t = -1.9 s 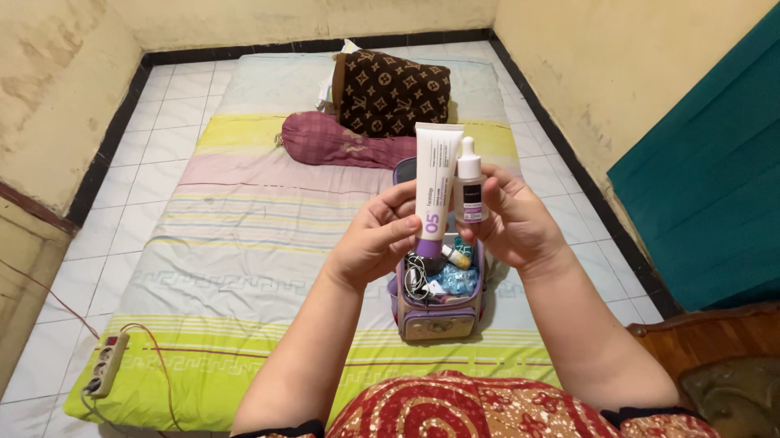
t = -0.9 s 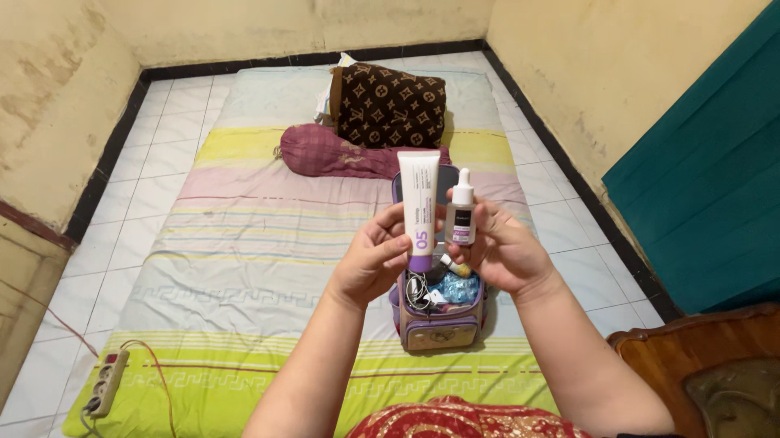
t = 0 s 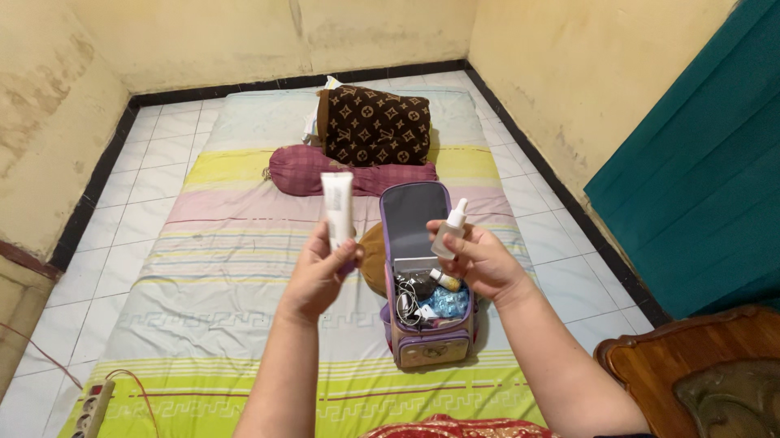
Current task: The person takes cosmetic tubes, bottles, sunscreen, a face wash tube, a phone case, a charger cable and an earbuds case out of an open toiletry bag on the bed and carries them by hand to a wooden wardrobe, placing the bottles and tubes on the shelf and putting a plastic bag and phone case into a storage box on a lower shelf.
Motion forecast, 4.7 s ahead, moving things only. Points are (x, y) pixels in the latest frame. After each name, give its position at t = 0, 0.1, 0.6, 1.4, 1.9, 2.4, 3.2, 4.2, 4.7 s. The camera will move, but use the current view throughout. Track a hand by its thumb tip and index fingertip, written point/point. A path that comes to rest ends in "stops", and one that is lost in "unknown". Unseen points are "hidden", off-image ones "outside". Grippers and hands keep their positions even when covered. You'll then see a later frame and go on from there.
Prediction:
white tube with purple cap: (340, 217) (319, 214) (329, 221) (393, 229) (377, 220) (374, 217) (401, 229) (668, 376) hidden
small dropper bottle: (450, 231) (454, 226) (455, 218) (440, 230) (432, 217) (438, 217) (434, 236) outside hidden
left hand: (350, 243)/(347, 216) (328, 231)/(330, 215) (332, 250)/(342, 231) (385, 260)/(393, 236) (370, 250)/(381, 229) (364, 248)/(379, 225) (388, 257)/(405, 231) (663, 420)/(680, 400) unknown
right hand: (448, 235)/(433, 228) (457, 229)/(437, 221) (470, 234)/(442, 217) (450, 247)/(421, 224) (438, 236)/(424, 209) (462, 207)/(421, 205) (452, 236)/(425, 221) outside/(772, 435) unknown

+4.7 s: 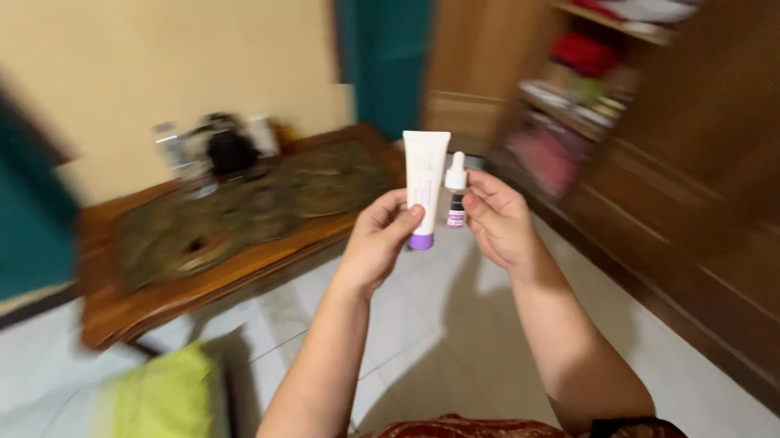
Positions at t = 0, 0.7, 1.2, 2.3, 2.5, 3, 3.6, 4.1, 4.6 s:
white tube with purple cap: (424, 187) outside outside outside outside hidden hidden outside outside
small dropper bottle: (455, 192) outside outside hidden hidden hidden hidden hidden hidden
left hand: (418, 209)/(425, 196) outside outside outside outside unknown
right hand: (467, 196)/(454, 173) outside outside unknown

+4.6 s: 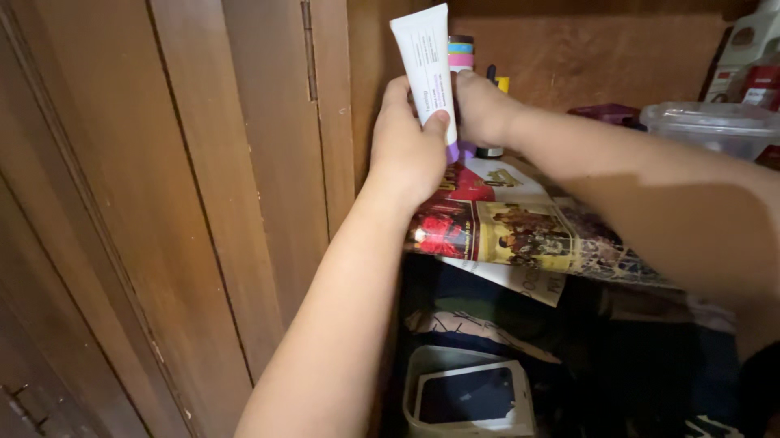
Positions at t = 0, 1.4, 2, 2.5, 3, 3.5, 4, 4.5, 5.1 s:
white tube with purple cap: (429, 79) (484, 99) (455, 86) (421, 79) (415, 93) (392, 87) (340, 136) hidden hidden
left hand: (441, 114)/(422, 78) (429, 108)/(387, 72) (428, 81)/(394, 40) (432, 76)/(405, 50) (442, 165)/(422, 132) (391, 113)/(362, 71) (337, 274)/(329, 209) outside unknown
right hand: (439, 121)/(428, 97) (502, 62)/(505, 57) (479, 36)/(472, 48) (432, 68)/(434, 63) (426, 87)/(434, 39) (426, 68)/(421, 58) (377, 303)/(352, 272) outside unknown

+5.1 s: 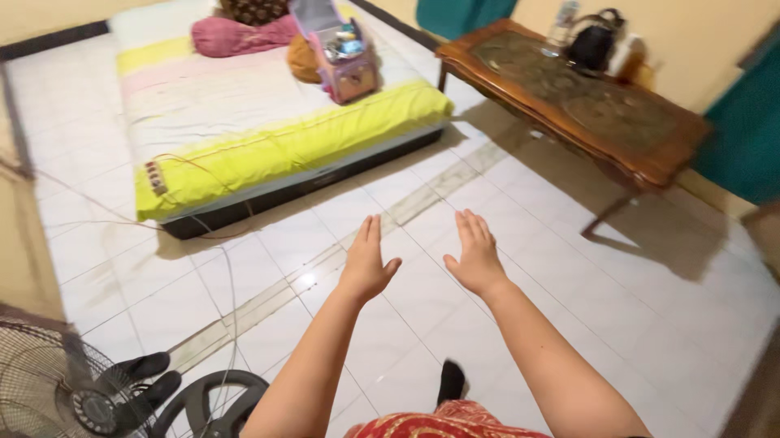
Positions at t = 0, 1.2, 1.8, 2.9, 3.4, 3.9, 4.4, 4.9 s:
small clear bottle with yellow label and white cap: hidden (335, 37) (335, 37) (335, 37) (323, 38) (308, 42) (310, 42) (316, 16)
teal sunscreen tube: hidden (337, 31) (337, 31) (337, 31) (337, 31) (335, 29) (334, 27) (330, 11)
left hand: (398, 261)/(374, 214) (330, 86)/(306, 80) (333, 49)/(311, 38) (332, 47)/(322, 43) (324, 32)/(318, 39) (313, 36)/(308, 41) (314, 36)/(310, 41) (311, 8)/(316, 12)
right hand: (447, 259)/(461, 213) (368, 72)/(375, 31) (409, 72)/(417, 49) (346, 48)/(344, 40) (324, 36)/(326, 23) (333, 23)/(325, 14) (331, 28)/(323, 21) outside

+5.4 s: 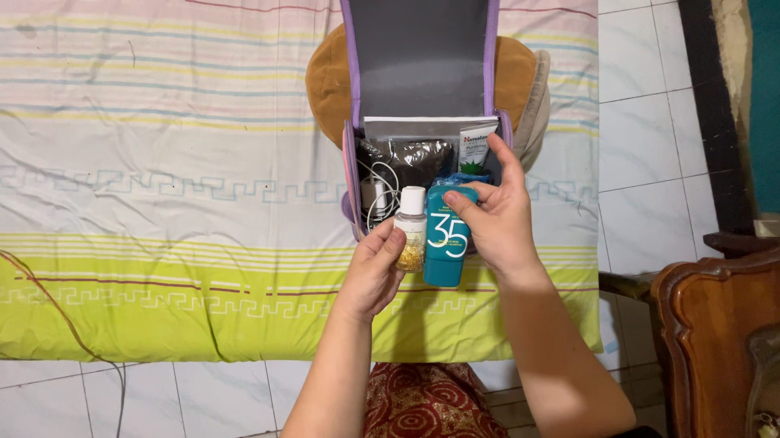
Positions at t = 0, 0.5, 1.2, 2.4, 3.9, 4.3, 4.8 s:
small clear bottle with yellow label and white cap: (411, 229) (404, 238) (408, 272) hidden outside outside hidden
teal sunscreen tube: (447, 236) (443, 238) (651, 269) hidden outside outside outside
left hand: (398, 228)/(420, 215) (436, 265)/(417, 229) (411, 426)/(434, 313) unknown
right hand: (451, 196)/(489, 138) (437, 207)/(466, 157) (679, 404)/(625, 302) unknown

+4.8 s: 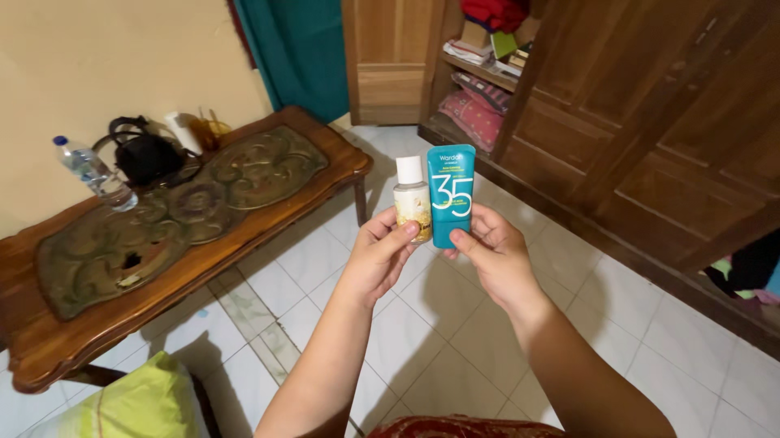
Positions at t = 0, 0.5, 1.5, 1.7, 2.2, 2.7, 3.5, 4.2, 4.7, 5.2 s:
small clear bottle with yellow label and white cap: (412, 201) (239, 231) (135, 141) (141, 112) (113, 90) (87, 92) (95, 108) (101, 112) (102, 115) (67, 78)
teal sunscreen tube: (451, 195) (384, 179) (154, 110) (159, 84) (122, 57) (126, 30) (127, 84) (112, 99) hidden hidden
left hand: (410, 225)/(421, 206) (263, 242)/(242, 220) (159, 129)/(147, 131) (162, 103)/(152, 105) (125, 77)/(118, 78) (98, 82)/(97, 87) (105, 109)/(71, 101) (105, 113)/(99, 107) (106, 116)/(94, 105) (66, 69)/(66, 72)
right hand: (454, 233)/(450, 207) (380, 209)/(376, 191) (140, 99)/(141, 99) (135, 65)/(139, 68) (126, 70)/(116, 65) (134, 22)/(132, 23) (136, 85)/(133, 80) (127, 99)/(123, 74) (135, 110)/(145, 83) (118, 75)/(124, 75)

